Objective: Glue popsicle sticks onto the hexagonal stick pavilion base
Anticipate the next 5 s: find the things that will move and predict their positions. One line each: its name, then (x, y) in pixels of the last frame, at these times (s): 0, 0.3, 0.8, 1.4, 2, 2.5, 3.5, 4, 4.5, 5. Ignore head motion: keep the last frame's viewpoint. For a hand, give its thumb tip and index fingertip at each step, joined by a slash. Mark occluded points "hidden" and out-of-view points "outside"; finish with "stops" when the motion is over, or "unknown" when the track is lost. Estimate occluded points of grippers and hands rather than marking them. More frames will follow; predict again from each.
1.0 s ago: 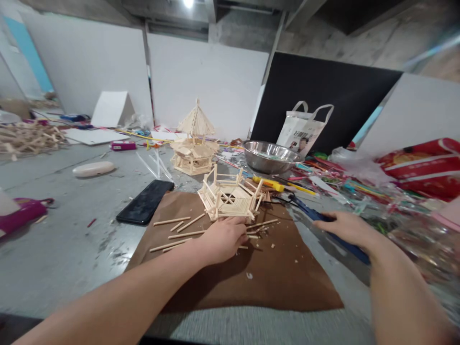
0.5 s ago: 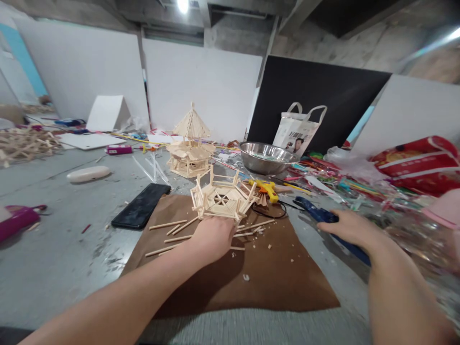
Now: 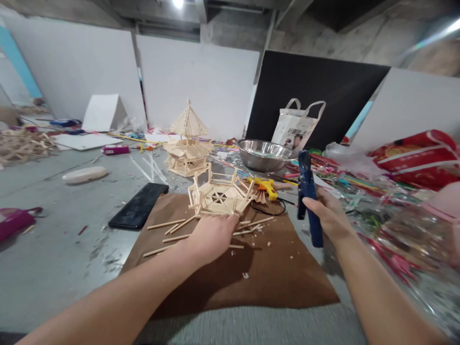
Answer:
dark blue cutting pliers: (308, 196) (283, 210) (258, 215) (267, 208) (263, 215) (263, 216) (262, 216) (262, 216) stops
thin wooden stick: hidden hidden (236, 211) (229, 203) (241, 212) (239, 216) stops
left hand: (231, 225)/(232, 229) (238, 212)/(238, 218) (241, 214)/(242, 224) (233, 201)/(229, 204) (240, 212)/(237, 213) (242, 214)/(243, 219) (242, 213)/(238, 223) (241, 213)/(236, 225) (242, 212)/(235, 223) (245, 218)/(243, 222)
right hand: (304, 198)/(299, 192) (279, 215)/(274, 196) (261, 228)/(254, 208) (266, 220)/(264, 202) (263, 228)/(261, 208) (263, 228)/(261, 208) (263, 228)/(261, 209) (262, 229)/(260, 209) (264, 228)/(262, 211) (262, 229)/(258, 217)

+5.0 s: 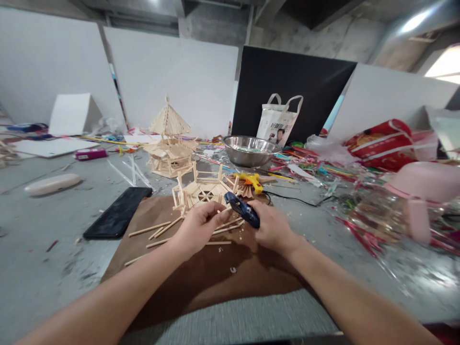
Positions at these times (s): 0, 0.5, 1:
left hand: (228, 214)/(227, 218) (230, 216)/(238, 216) (232, 217)/(239, 220)

